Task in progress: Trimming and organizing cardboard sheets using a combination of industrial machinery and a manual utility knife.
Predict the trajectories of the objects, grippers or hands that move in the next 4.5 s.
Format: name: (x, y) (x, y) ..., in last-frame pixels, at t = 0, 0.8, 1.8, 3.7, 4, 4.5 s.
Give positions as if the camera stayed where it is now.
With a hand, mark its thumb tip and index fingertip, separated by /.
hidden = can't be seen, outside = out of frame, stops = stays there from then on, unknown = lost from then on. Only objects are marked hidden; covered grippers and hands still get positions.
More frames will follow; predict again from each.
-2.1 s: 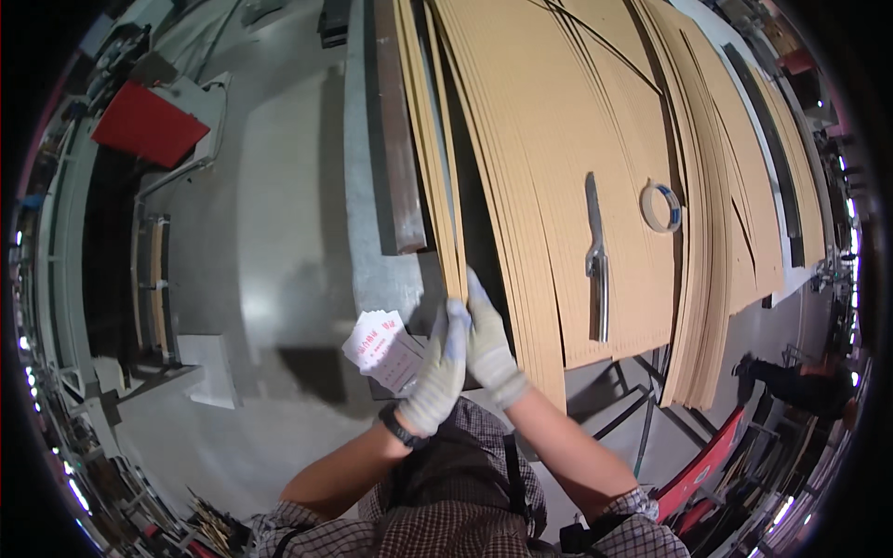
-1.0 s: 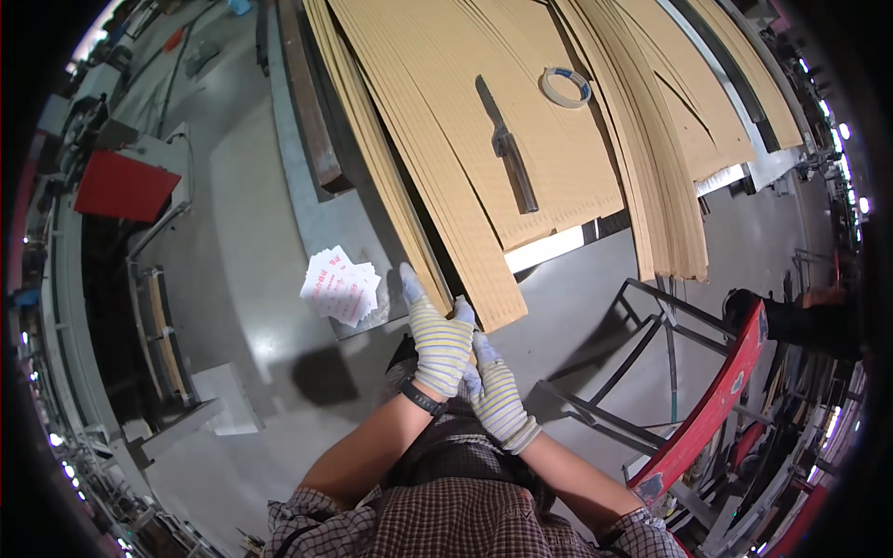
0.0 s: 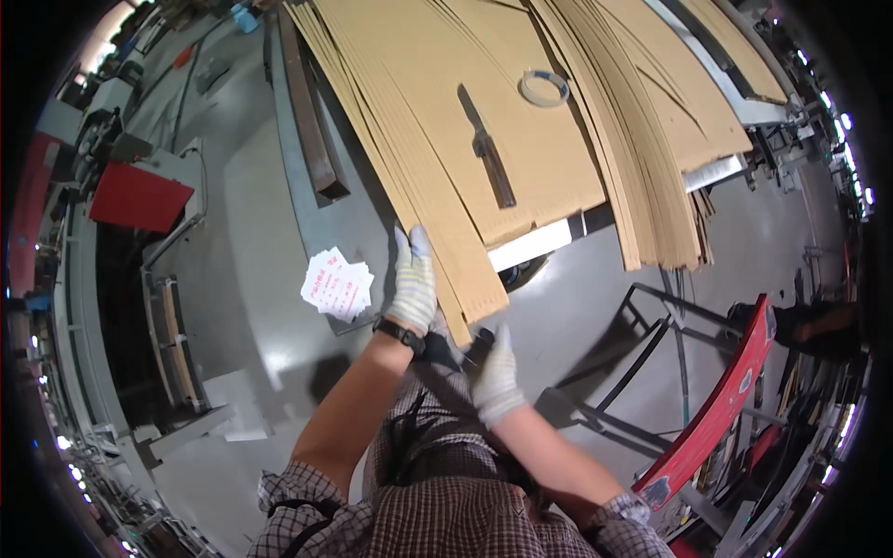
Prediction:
narrow bundle of cardboard strips: (371, 153) (355, 115) (343, 94) (348, 100) (343, 94) (346, 78)
left hand: (416, 233)/(412, 223) (393, 179)/(391, 178) (393, 196)/(404, 175) (412, 186)/(401, 180) (382, 135)/(370, 131) (365, 85)/(357, 83)
right hand: (497, 322)/(474, 325) (436, 306)/(448, 238) (434, 307)/(447, 245) (435, 308)/(447, 246) (433, 311)/(447, 253) (439, 320)/(452, 260)

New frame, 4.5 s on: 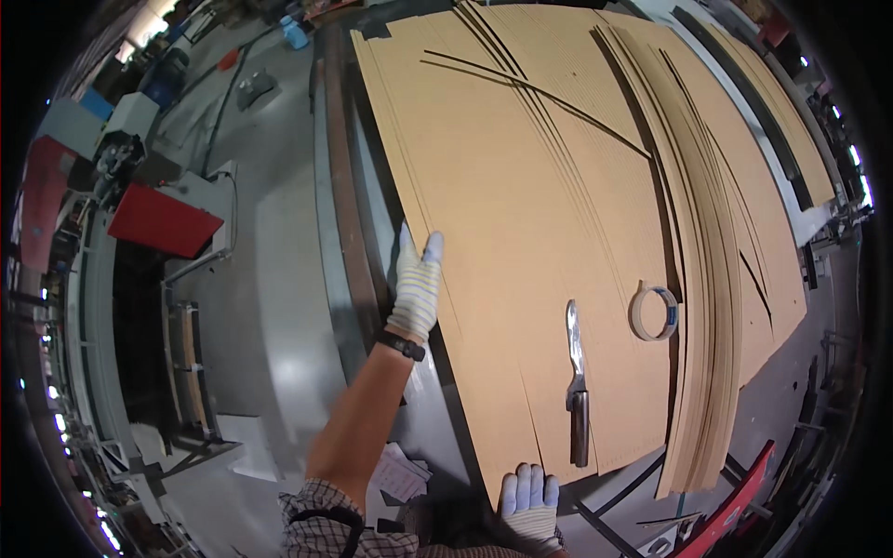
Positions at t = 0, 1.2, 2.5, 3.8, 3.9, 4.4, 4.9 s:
long knife with metal handle: (578, 388) (578, 388) (578, 388) (670, 450) (673, 472) (676, 490) (686, 515)
narrow bundle of cardboard strips: (416, 230) (436, 263) (449, 350) stops
long brown metal bar: (345, 195) (345, 195) (412, 232) (392, 237) stops
left hand: (438, 235)/(426, 216) (471, 307)/(430, 288) (470, 379)/(425, 351) (495, 510)/(505, 494) (495, 510)/(507, 493) (502, 502)/(508, 481) (530, 501)/(537, 483)
right hand: (488, 508)/(512, 470) (493, 512)/(518, 476) (491, 502)/(522, 461) (648, 481)/(667, 456) (652, 495)/(672, 469) (656, 517)/(672, 492) (665, 530)/(673, 519)

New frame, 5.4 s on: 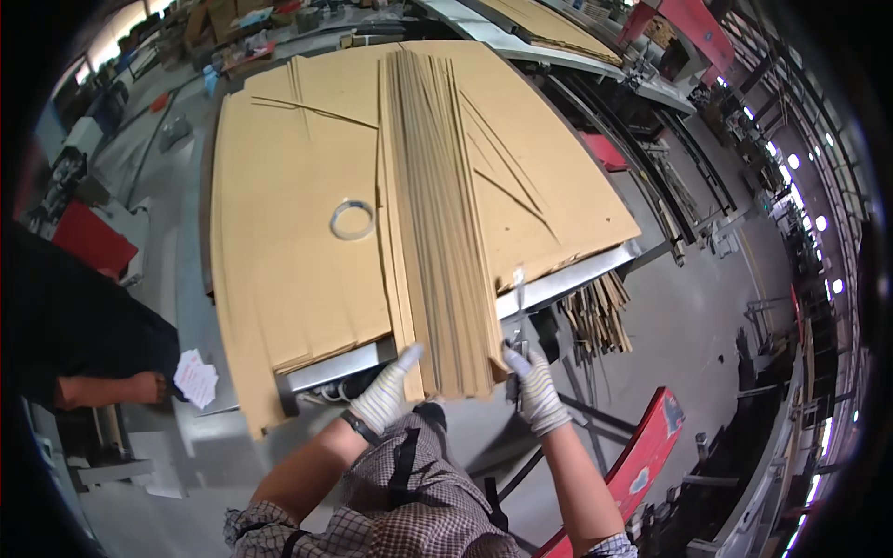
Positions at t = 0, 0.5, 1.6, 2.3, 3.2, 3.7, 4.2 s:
long knife with metal handle: (520, 332) (549, 327) (668, 233) (637, 199) hidden hidden (563, 210)
wide bundle of cardboard offcut strips: (435, 216) (476, 181) (608, 151) (576, 86) stops
left hand: (417, 344)/(442, 351) (506, 244)/(532, 262) (652, 218)/(640, 215) (584, 184)/(585, 174) (563, 145)/(557, 142) (541, 126)/(538, 122) (539, 136)/(529, 125)
right hand: (504, 354)/(503, 353) (559, 385)/(578, 329) (668, 257)/(667, 257) (653, 220)/(642, 201) (584, 157)/(581, 157) (566, 185)/(567, 189) (572, 215)/(573, 221)

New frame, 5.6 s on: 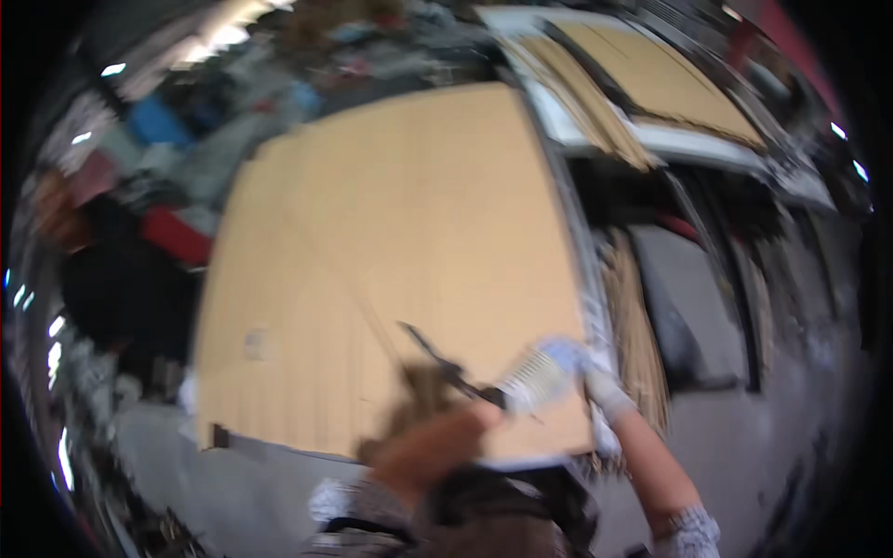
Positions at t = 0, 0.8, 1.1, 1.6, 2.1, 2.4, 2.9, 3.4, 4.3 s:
narrow bundle of cardboard strips: hidden (545, 241) (558, 279) (568, 304) (491, 321) (342, 307) (322, 334) (256, 336) (236, 323)
left hand: (568, 379)/(577, 357) (539, 299)/(548, 283) (544, 297)/(556, 280) (568, 416)/(573, 400) (455, 457)/(509, 433) (322, 373)/(361, 359) (259, 444)/(277, 428) (234, 342)/(251, 343) (214, 354)/(223, 348)
right hand: (580, 354)/(573, 360) (547, 286)/(554, 313) (573, 415)/(577, 406) (595, 485)/(599, 459) (467, 550)/(514, 547) (364, 520)/(394, 518) (287, 492)/(311, 468) (230, 484)/(233, 473) (205, 437)/(218, 424)

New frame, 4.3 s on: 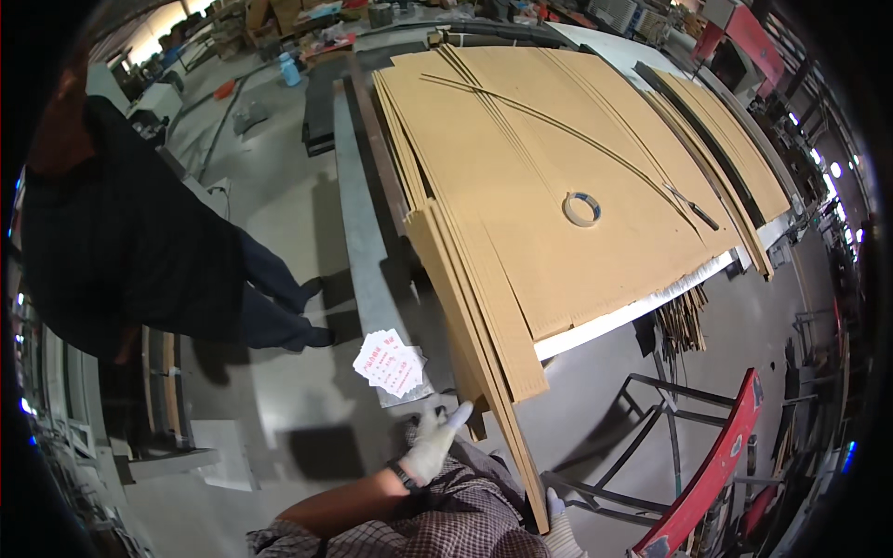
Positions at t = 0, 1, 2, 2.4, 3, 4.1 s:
narrow bundle of cardboard strips: (409, 188) (431, 260) (446, 243) (424, 215) stops
narrow bundle of cardboard strips: (474, 349) (485, 362) (484, 356) (468, 309) (467, 313) (456, 303)
left hand: (463, 409)/(447, 396) (482, 407)/(484, 383) (454, 449)/(463, 416) (541, 456)/(531, 416) (534, 393)/(499, 352) (473, 317)/(459, 321)
right hand: (528, 522)/(536, 491) (519, 521)/(530, 496) (524, 499)/(528, 485) (515, 413)/(499, 412) (482, 430)/(480, 413) (498, 470)/(512, 445)

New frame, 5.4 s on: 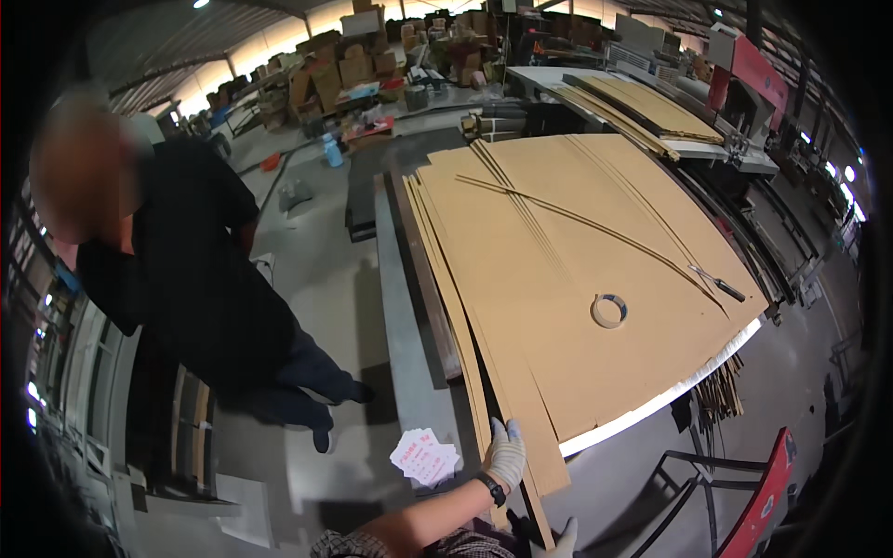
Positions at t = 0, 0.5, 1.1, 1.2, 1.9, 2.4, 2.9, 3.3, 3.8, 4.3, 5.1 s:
narrow bundle of cardboard strips: (458, 328) (458, 328) (458, 328) (449, 360) (467, 407) hidden hidden hidden hidden hidden hidden
narrow bundle of cardboard strips: (500, 384) (490, 373) (491, 379) (491, 379) (504, 426) (496, 419) (486, 405) (516, 419) (511, 482) outside (687, 404)
long brown metal bar: (426, 279) (426, 279) (426, 279) (426, 279) (426, 279) (426, 279) (400, 275) (421, 273) (418, 258) (442, 281) (442, 281)
left hand: (515, 424)/(495, 422) (518, 506)/(534, 500) (502, 486)/(477, 474) (512, 476)/(485, 467) (544, 554)/(540, 540) (462, 423)/(437, 389) (459, 372)/(435, 352) (477, 371)/(459, 350) (457, 357)/(435, 325) (508, 413)/(491, 380) outside/(668, 543)
right hand: (563, 520)/(536, 516) (558, 518)/(529, 515) (570, 516)/(550, 523) (579, 515)/(562, 519) (505, 531)/(519, 509) outside outside/(536, 549) outside outside outside outside/(655, 557)

